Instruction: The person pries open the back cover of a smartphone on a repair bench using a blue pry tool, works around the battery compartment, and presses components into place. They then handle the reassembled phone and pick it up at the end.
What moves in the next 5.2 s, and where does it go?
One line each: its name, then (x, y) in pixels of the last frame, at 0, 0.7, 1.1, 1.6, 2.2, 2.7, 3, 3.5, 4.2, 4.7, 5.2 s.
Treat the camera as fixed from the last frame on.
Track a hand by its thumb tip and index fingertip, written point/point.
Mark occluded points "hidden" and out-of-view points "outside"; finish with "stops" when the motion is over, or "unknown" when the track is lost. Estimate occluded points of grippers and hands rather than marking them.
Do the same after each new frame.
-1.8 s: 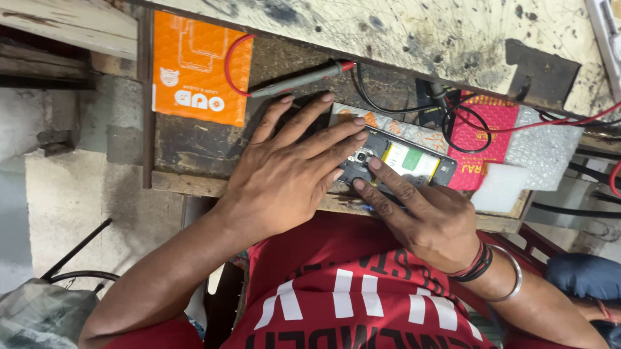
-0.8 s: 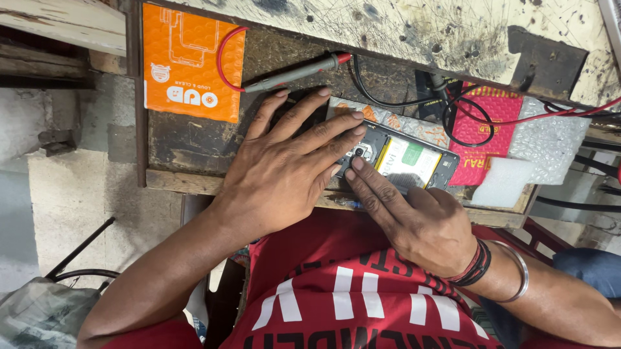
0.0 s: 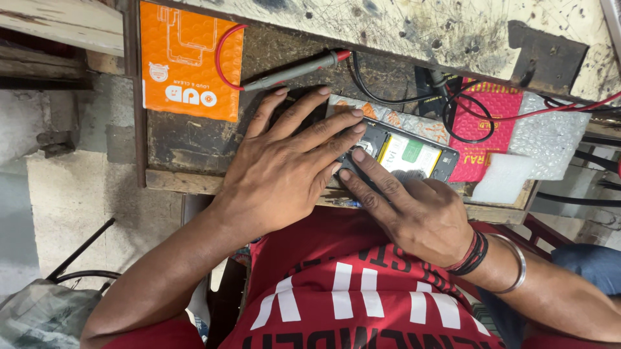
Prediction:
blue precision screwdriver: (351, 204) (351, 204) (351, 204) (351, 204) (351, 204) (351, 204) (373, 178) (402, 178) (456, 156) (360, 127) (384, 118)
left hand: (335, 168)/(356, 127) (333, 165)/(354, 129) (335, 167)/(354, 129) (333, 167)/(351, 130) (329, 166)/(364, 113) (307, 160)/(358, 112) (330, 163)/(341, 96) (334, 167)/(348, 111) (280, 118)/(276, 98) (286, 111)/(290, 99) (323, 135)/(316, 104)
right hand: (388, 201)/(346, 172) (387, 205)/(363, 176) (377, 196)/(370, 153) (373, 183)/(367, 138) (372, 183)/(368, 134) (370, 182)/(367, 136) (372, 178)/(374, 134) (389, 181)/(402, 158) (419, 160)/(410, 149) (353, 134)/(352, 116) (380, 124)/(374, 110)

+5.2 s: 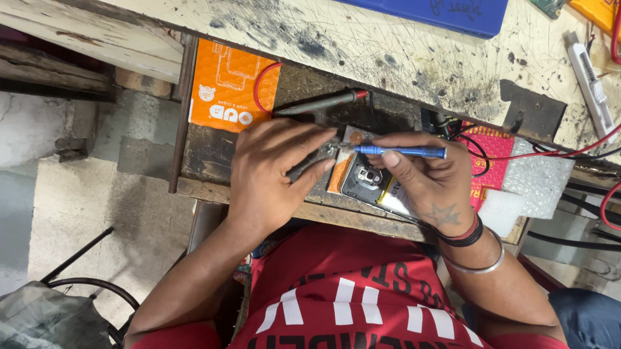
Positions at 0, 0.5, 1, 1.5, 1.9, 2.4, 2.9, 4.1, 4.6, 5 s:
blue precision screwdriver: (396, 151) (397, 155) (397, 155) (393, 158) (441, 169) (440, 170) (422, 169) (416, 165) stops
left hand: (334, 162)/(330, 134) (330, 166)/(327, 153) (329, 164)/(326, 153) (327, 162)/(323, 151) (313, 157)/(321, 145) (309, 159)/(314, 140) (324, 168)/(326, 147) (337, 199)/(345, 177) stops
right hand: (387, 155)/(381, 142) (388, 162)/(381, 150) (389, 161)/(382, 148) (381, 163)/(375, 151) (419, 168)/(421, 163) (421, 177)/(469, 149) (399, 174)/(425, 155) (394, 166)/(422, 144) (392, 170)/(421, 148) (397, 168)/(425, 139)

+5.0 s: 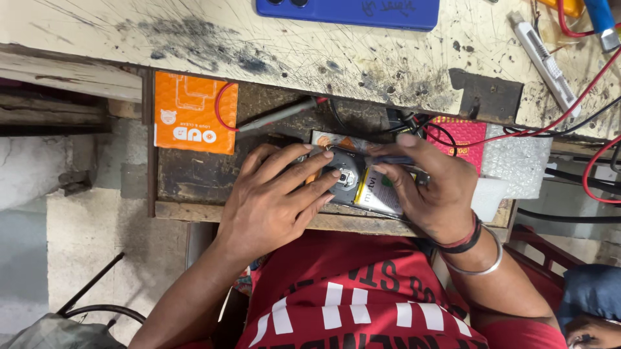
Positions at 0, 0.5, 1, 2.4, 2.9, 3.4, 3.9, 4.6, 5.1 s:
blue precision screwdriver: (390, 160) (392, 173) (387, 165) (352, 155) (409, 160) (406, 179) (399, 181) (390, 181) (378, 185)
opened smartphone with exposed battery: (371, 185) (369, 181) (362, 173) (356, 154) (366, 172) (371, 183) stops
left hand: (326, 201)/(331, 176) (333, 202)/(325, 182) (328, 185)/(320, 176) (319, 176)/(309, 150) (332, 201)/(334, 128) (333, 212)/(341, 138) stops
right hand: (381, 165)/(401, 134) (378, 182)/(419, 159) (374, 173)/(411, 156) (341, 162)/(363, 158) (397, 166)/(433, 136) (397, 185)/(433, 155) (385, 188)/(410, 161) (376, 187)/(400, 160) (383, 197)/(390, 185)

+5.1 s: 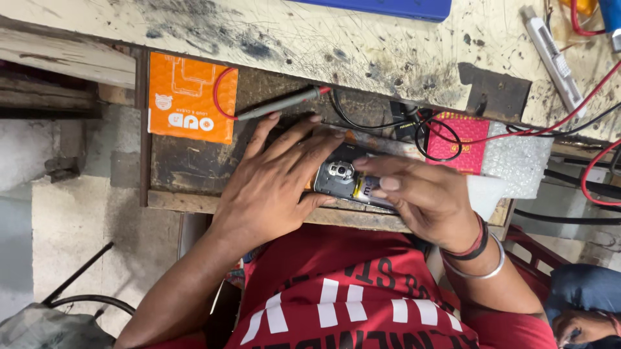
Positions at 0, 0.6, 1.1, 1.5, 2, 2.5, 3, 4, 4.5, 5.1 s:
blue precision screwdriver: (375, 181) (399, 174) (410, 160) (402, 159) (398, 160) (396, 160) (394, 161) stops
left hand: (330, 203)/(335, 134) (331, 208)/(335, 135) (265, 145)/(264, 136) (289, 146)/(276, 135) (278, 138)/(271, 137) (279, 147)/(276, 136) (280, 145)/(280, 134) (284, 146)/(283, 134) (284, 147)/(283, 135) (275, 143)/(282, 127)
right hand: (379, 194)/(387, 182) (389, 180)/(423, 149) (392, 165)/(441, 154) (388, 166)/(430, 153) (386, 165)/(423, 153) (385, 166)/(424, 153) (381, 166)/(414, 154) (377, 169)/(411, 159) (380, 168)/(413, 159) (381, 168)/(416, 156)

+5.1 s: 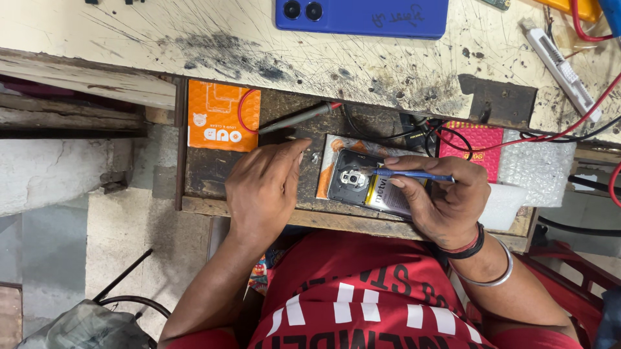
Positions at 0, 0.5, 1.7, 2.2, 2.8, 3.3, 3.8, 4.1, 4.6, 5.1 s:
blue precision screwdriver: (409, 174) (410, 178) (387, 188) (403, 191) (408, 200) (388, 211) (382, 219) (370, 203) hidden hidden
opened smartphone with exposed battery: (378, 186) (378, 186) (382, 186) (381, 187) (382, 187) (383, 187) (381, 185) (366, 178) (344, 171) (350, 173)
left hand: (298, 156)/(304, 141) (330, 167)/(328, 155) (340, 185)/(349, 166) (339, 189)/(346, 164) (337, 174)/(344, 161) (338, 177)/(345, 163) (322, 181)/(336, 168) (305, 178)/(331, 161) (292, 163)/(311, 154) (298, 161)/(313, 148)
right hand: (400, 178)/(435, 167) (400, 185)/(440, 175) (386, 195)/(412, 190) (395, 196)/(432, 183) (397, 207)/(423, 179) (383, 217)/(391, 208) (369, 226)/(349, 241) (361, 217)/(339, 223) (351, 218)/(331, 219) (359, 190)/(362, 169)

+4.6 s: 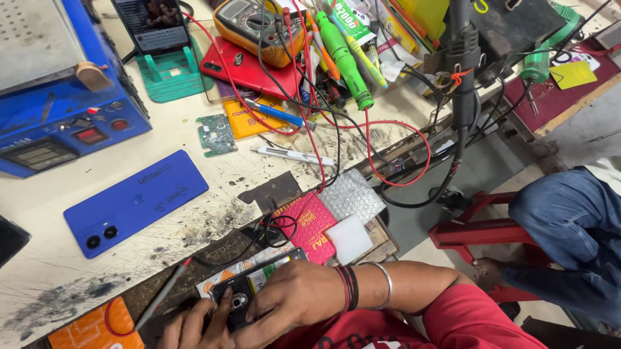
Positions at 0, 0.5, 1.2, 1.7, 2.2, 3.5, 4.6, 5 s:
blue precision screwdriver: hidden hidden (266, 268) (264, 275) (265, 275) (271, 247) (245, 274) (230, 272)
opened smartphone with exposed battery: (258, 289) (257, 289) (260, 283) (261, 281) (262, 282) (278, 282) stops
left hand: (216, 315)/(226, 296) (216, 311)/(220, 291) (234, 302)/(228, 282) (236, 300)/(228, 280) (238, 300)/(230, 280) (270, 323)/(223, 266) stops
right hand: (271, 330)/(250, 347) (257, 304)/(243, 288) (264, 274)/(267, 265) (262, 280)/(261, 271) (262, 281)/(257, 274) (270, 256)/(268, 225) (267, 274)/(247, 272) (258, 274)/(232, 268)

